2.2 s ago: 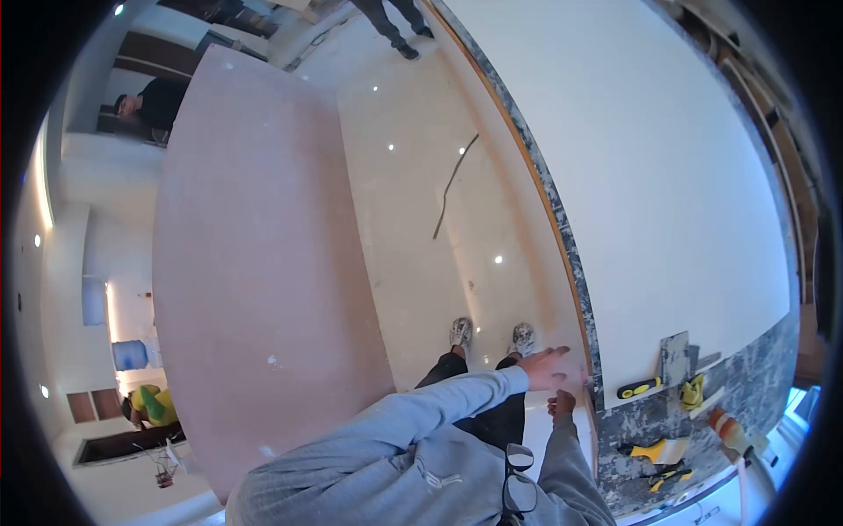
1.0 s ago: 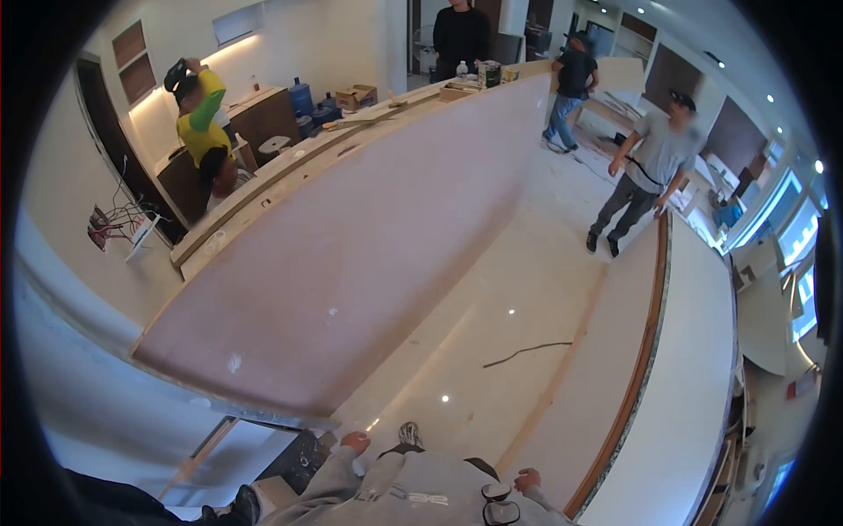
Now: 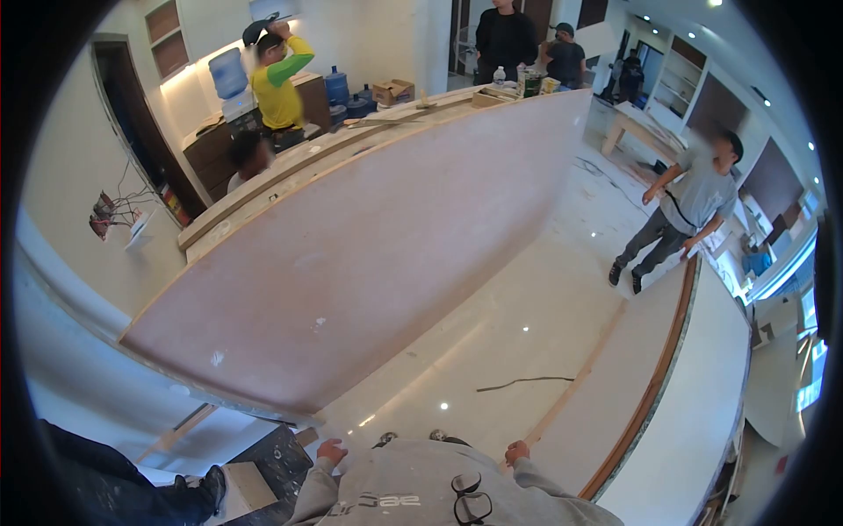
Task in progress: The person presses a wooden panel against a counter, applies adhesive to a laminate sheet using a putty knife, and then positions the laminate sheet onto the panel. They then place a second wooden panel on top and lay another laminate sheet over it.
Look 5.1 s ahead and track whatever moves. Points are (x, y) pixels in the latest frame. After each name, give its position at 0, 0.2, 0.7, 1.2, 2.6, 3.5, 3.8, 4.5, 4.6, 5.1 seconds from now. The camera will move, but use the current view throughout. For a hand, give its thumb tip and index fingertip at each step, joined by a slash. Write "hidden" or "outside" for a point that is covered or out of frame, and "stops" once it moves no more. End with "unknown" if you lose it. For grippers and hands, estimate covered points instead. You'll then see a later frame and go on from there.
large pinkish plywood panel: (382, 243) (382, 243) (382, 243) (382, 243) (382, 243) (382, 243) (382, 243) (382, 243) (350, 207) (312, 208)
left hand: (347, 450)/(340, 440) (361, 426)/(354, 413) (348, 352)/(326, 318) (330, 363)/(321, 345) (91, 417)/(124, 466) (220, 418)/(336, 369) (336, 339)/(333, 321) (210, 269)/(209, 258) (198, 264)/(197, 254) (200, 257)/(193, 244)
right hand: (508, 453)/(510, 448) (504, 450)/(507, 447) (500, 411)/(499, 406) (491, 434)/(491, 435) (454, 492)/(453, 495) (492, 448)/(490, 453) (493, 432)/(493, 433) (326, 331)/(322, 326) (312, 324)/(308, 318) (213, 258)/(213, 249)

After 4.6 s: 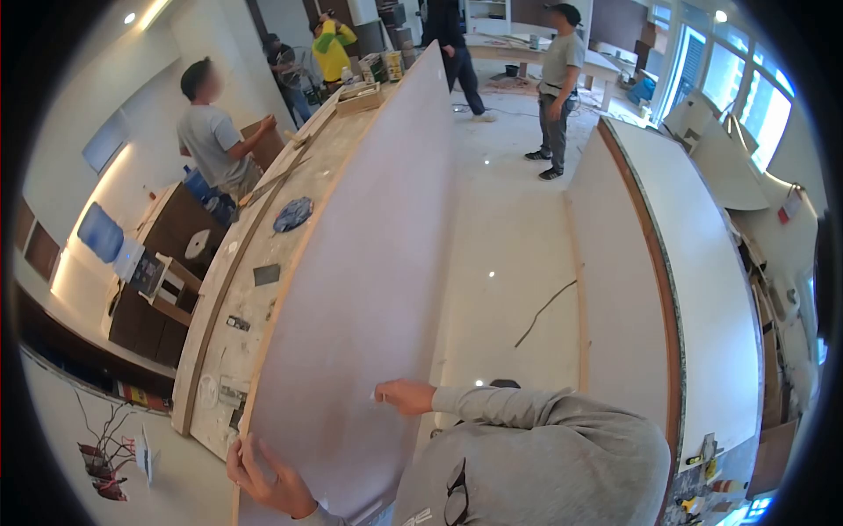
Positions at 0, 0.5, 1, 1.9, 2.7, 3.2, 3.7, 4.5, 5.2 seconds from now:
large pinkish plywood panel: (371, 263) (363, 278) (359, 276) (370, 269) (371, 267) (370, 268) (366, 269) (371, 264) (371, 264)
left hand: (259, 449)/(248, 440) (249, 439)/(227, 432) stops
right hand: (393, 402)/(384, 400) (269, 430)/(261, 420) (236, 434)/(249, 424) stops

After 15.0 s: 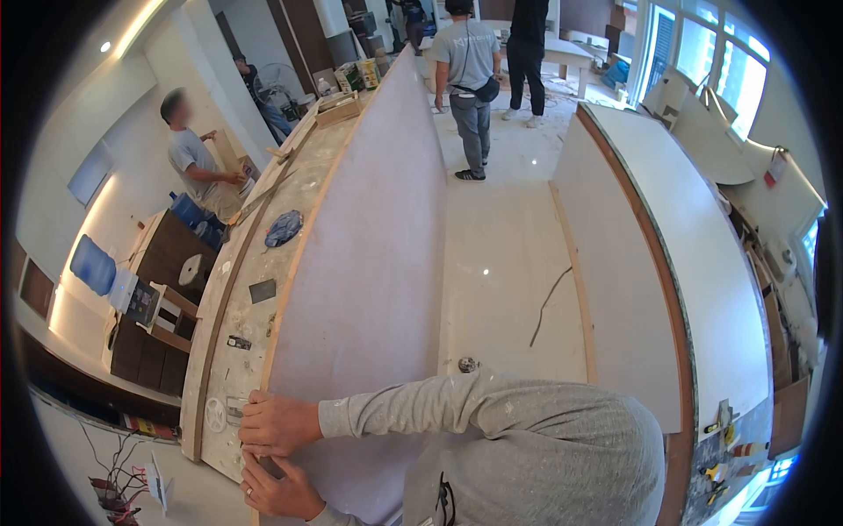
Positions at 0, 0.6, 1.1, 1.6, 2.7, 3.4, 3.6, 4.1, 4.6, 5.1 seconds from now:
large pinkish plywood panel: (369, 266) (365, 265) (359, 261) (356, 253) (316, 372) (318, 377) (329, 285) (334, 262) (320, 317) (338, 339)
left hand: (268, 455)/(242, 449) (268, 455)/(242, 451) (263, 478)/(233, 484) (266, 477)/(247, 487) (276, 482)/(258, 494) (272, 482)/(250, 494) (275, 490)/(261, 500) (265, 474)/(251, 489) stops
right hand: (250, 448)/(262, 439) (250, 449)/(260, 439) (275, 466)/(265, 439) (277, 458)/(262, 432) (283, 454)/(273, 441) (273, 452)/(262, 439) (278, 455)/(272, 451) (271, 446)/(257, 430) (269, 451)/(259, 434) (275, 452)/(267, 434)

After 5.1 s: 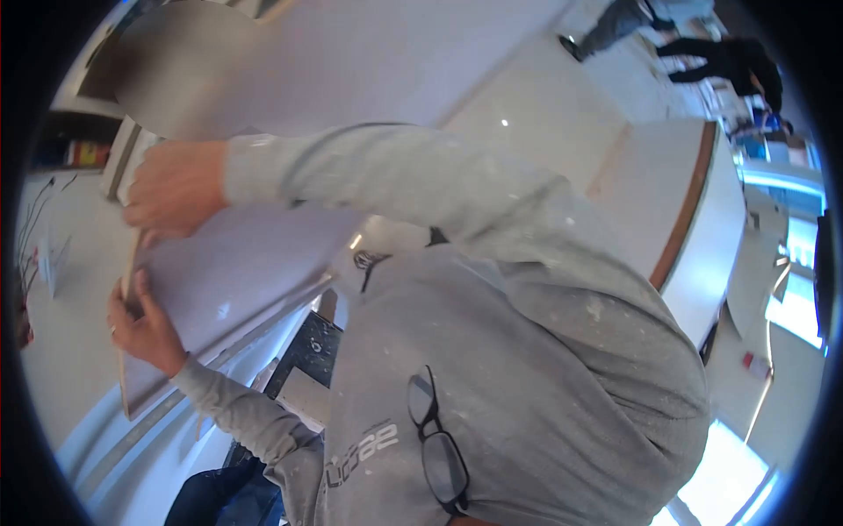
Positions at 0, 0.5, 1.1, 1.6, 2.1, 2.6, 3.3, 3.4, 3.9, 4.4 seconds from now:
large pinkish plywood panel: (323, 99) (434, 36) (464, 12) (479, 14) (482, 29) (449, 31) stops
left hand: (144, 271)/(128, 279) (141, 271)/(122, 281) (140, 273)/(117, 290) (149, 269)/(120, 291) (149, 276)/(122, 295) (274, 119)/(206, 103) (495, 274)/(499, 264) (482, 287)/(479, 275) (454, 290)/(462, 265) (544, 396)/(554, 383)
right hand: (156, 247)/(156, 215) (166, 237)/(153, 215) (169, 246)/(155, 213) (167, 249)/(149, 214) (419, 154)/(396, 122) (566, 299)/(569, 303) (518, 357)/(516, 357) (510, 373)/(506, 377) (536, 388)/(535, 388) (578, 438)/(585, 442)

